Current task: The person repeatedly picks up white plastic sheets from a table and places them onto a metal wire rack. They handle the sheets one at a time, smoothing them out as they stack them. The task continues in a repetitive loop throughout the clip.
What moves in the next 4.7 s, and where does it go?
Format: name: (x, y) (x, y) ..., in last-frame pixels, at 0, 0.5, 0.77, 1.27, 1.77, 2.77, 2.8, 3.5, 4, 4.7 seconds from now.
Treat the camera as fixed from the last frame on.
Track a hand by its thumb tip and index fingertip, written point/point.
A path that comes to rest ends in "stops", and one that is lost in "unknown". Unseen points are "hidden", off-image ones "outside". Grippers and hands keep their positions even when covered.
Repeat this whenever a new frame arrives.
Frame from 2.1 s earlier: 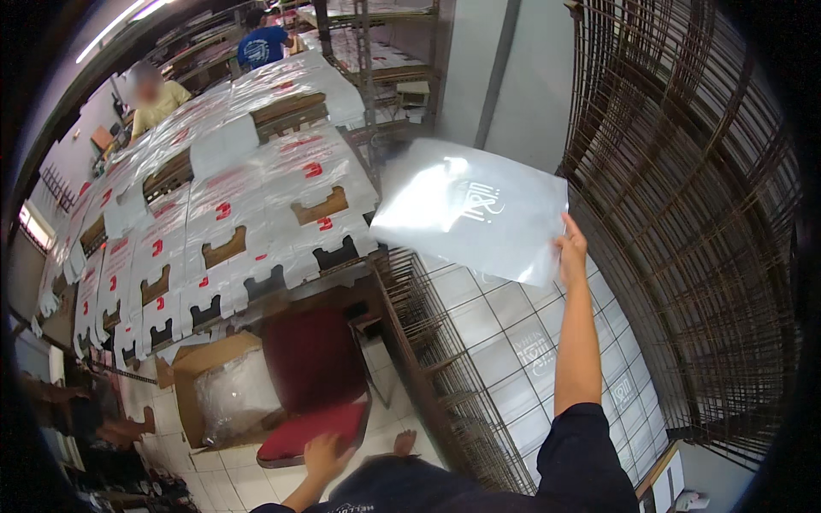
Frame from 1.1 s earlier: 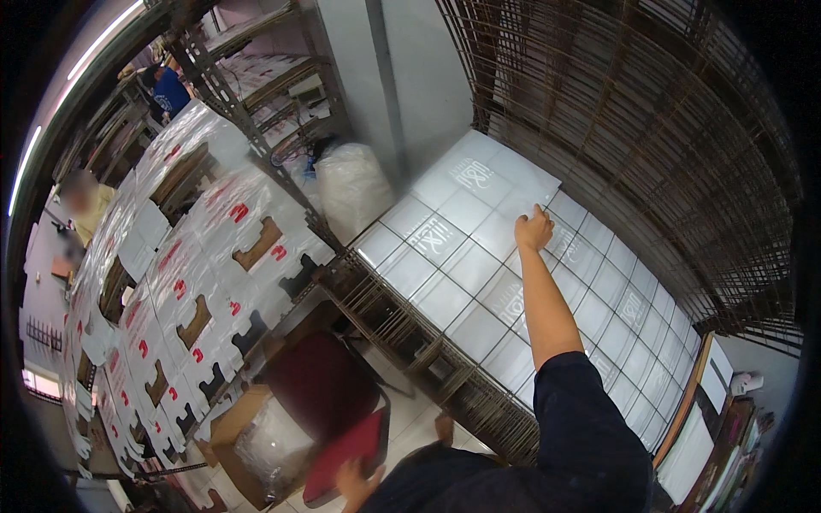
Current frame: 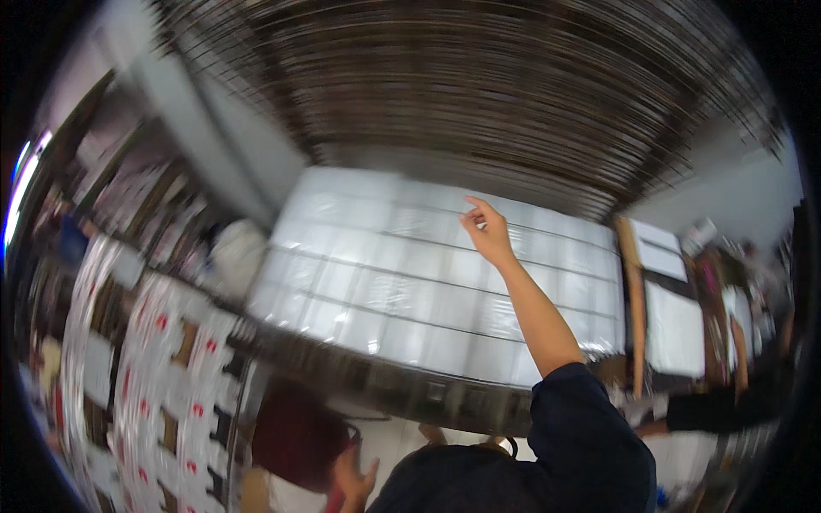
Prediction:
white plastic sheet with logo: hidden (753, 327) (753, 327) (694, 340) (732, 360) (353, 235) (356, 233) (411, 221) (414, 221) (405, 218)
left hand: (375, 461)/(356, 449) (391, 456)/(383, 445) (410, 446)/(399, 437) (427, 481)/(413, 477) (483, 435)/(476, 432) (421, 429)/(414, 417) (419, 429)/(412, 417) (394, 424)/(383, 410) (393, 423)/(383, 410) (442, 409)/(440, 401)
right hand: (461, 216)/(465, 199) (673, 373)/(670, 370) (671, 385)/(663, 371) (662, 350)/(660, 352) (712, 290)/(716, 259) (474, 178)/(454, 145) (476, 187)/(460, 155) (483, 236)/(483, 220) (480, 238)/(480, 222) (622, 337)/(627, 328)

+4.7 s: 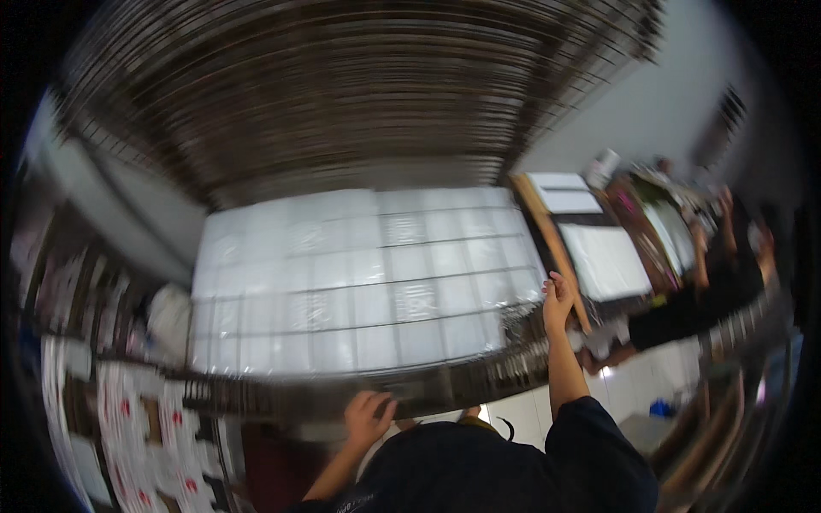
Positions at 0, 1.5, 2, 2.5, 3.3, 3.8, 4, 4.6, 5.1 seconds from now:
white plastic sheet with logo: hidden (598, 254) (665, 292) (632, 268) (405, 235) (402, 232) (402, 230) (406, 224) (406, 224)
left hand: (393, 403)/(387, 396) (520, 390)/(517, 379) (585, 278)/(597, 302) (523, 245)/(521, 240) (339, 280)/(329, 271) (336, 281)/(329, 275) (338, 279)/(330, 274) (375, 346)/(360, 335) (412, 402)/(402, 390)
right hand: (549, 283)/(551, 273) (599, 282)/(600, 281) (694, 284)/(692, 265) (685, 262)/(673, 237) (481, 231)/(477, 222) (476, 230)/(473, 218) (477, 229)/(474, 219) (532, 251)/(534, 244) (584, 357)/(583, 354)

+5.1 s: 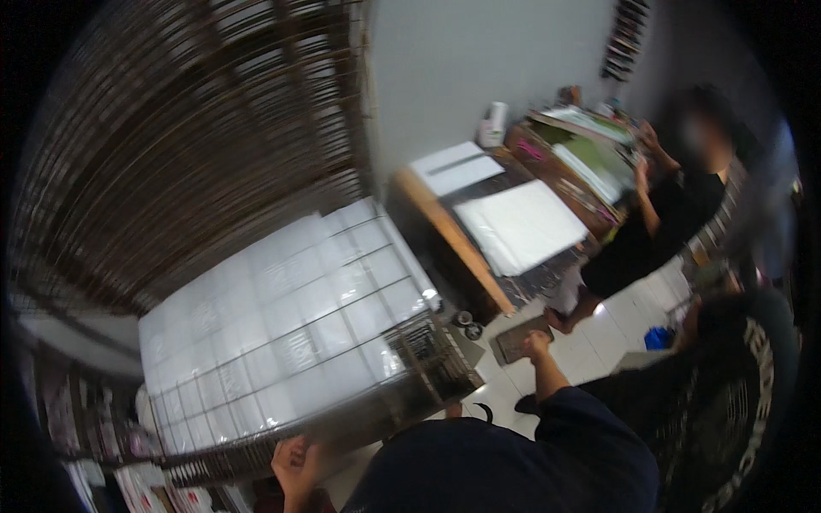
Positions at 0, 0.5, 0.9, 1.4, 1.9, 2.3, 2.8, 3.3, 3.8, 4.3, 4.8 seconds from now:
white plastic sheet with logo: hidden (596, 162) (596, 162) (596, 162) (517, 230) (582, 272) (404, 302) (143, 428) (171, 419) (171, 412) (174, 411)
left hand: (313, 450)/(301, 441) (363, 445)/(354, 441) (368, 444)/(363, 441) (363, 447)/(362, 448) (435, 351)/(410, 334) (488, 265)/(492, 267) (279, 305)/(275, 292) (134, 452)/(130, 448) (178, 456)/(170, 460) (168, 452)/(165, 452) (178, 449)/(173, 450)
right hand: (530, 332)/(528, 330) (507, 354)/(510, 350) (544, 270)/(538, 269) (558, 271)/(530, 254) (536, 249)/(546, 242) (620, 266)/(623, 239) (534, 286)/(524, 236) (213, 379)/(207, 347) (227, 398)/(222, 372) (218, 398)/(216, 375) (221, 395)/(215, 374)

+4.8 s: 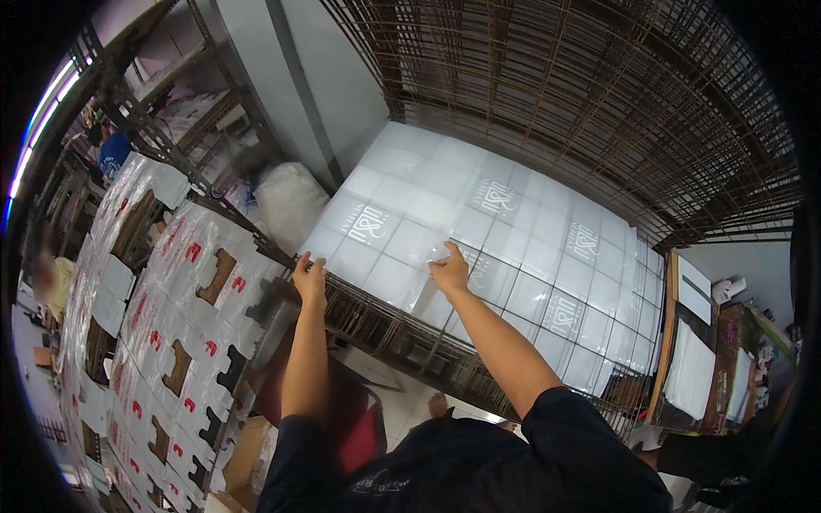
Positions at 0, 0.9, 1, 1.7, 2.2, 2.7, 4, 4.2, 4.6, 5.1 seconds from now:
left hand: (321, 259)/(309, 253) (464, 345)/(462, 324) (503, 370)/(511, 354) (573, 423)/(582, 409) (617, 434)/(629, 420) (614, 457)/(625, 435) (676, 358)/(666, 377) (663, 364)/(650, 363) (654, 391)/(666, 379) (655, 394)/(656, 394)
right hand: (433, 264)/(445, 244) (617, 326)/(626, 315) (661, 385)/(670, 380) (558, 481)/(562, 483) (584, 476)/(592, 472) outside outside outside outside outside

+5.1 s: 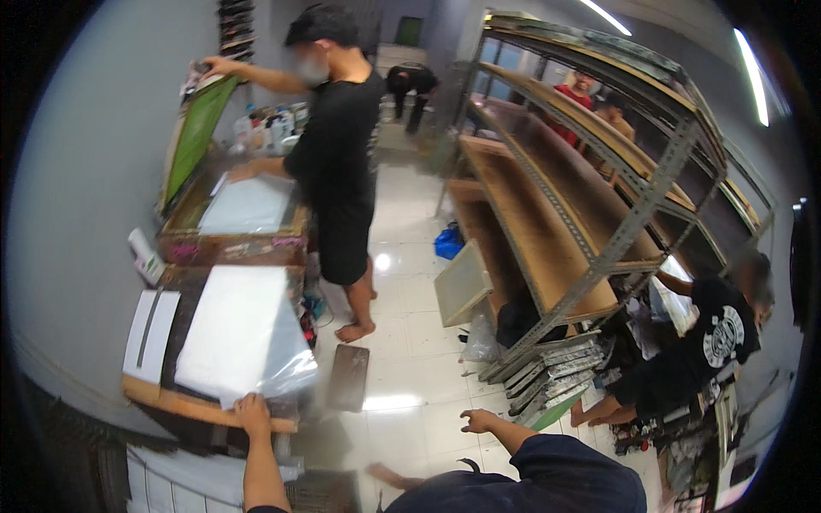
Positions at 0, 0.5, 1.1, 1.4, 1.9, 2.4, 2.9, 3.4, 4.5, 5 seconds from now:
white plastic sheet with logo: (267, 359) (279, 371) (335, 462) outside hidden hidden hidden hidden hidden hidden
white plastic sheet with logo: hidden hidden hidden hidden hidden hidden hidden hidden (195, 458) (222, 355)
left hand: (263, 401)/(262, 398) (303, 393)/(302, 386) (317, 479)/(365, 467) outside/(333, 501) unknown
right hand: (460, 432)/(460, 416) (312, 402)/(307, 384) (344, 428)/(330, 413) outside outside outside outside outside outside (257, 384)/(253, 360)

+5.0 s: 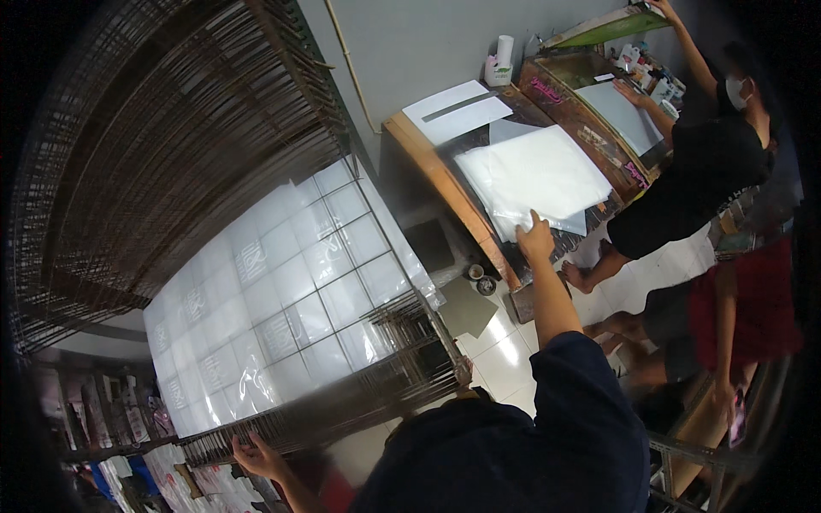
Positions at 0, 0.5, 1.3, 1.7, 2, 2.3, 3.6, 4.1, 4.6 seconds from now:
white plastic sheet with logo: (532, 186) (541, 193) (590, 313) (237, 352) (265, 346) (277, 339) stops
left hand: (251, 436)/(236, 436) (417, 314)/(399, 296) (492, 229)/(489, 225) (183, 366)/(185, 349) (249, 397)/(241, 393) (260, 400)/(257, 397) (256, 399)/(252, 395) (250, 406)/(238, 402) (271, 406)/(257, 400)
right hand: (519, 230)/(534, 212) (528, 234)/(528, 223) (697, 322)/(703, 305) (470, 298)/(460, 282) (387, 305)/(380, 301) (394, 304)/(391, 297) (381, 315)/(380, 306) (382, 316)/(384, 305) (578, 259)/(555, 249)

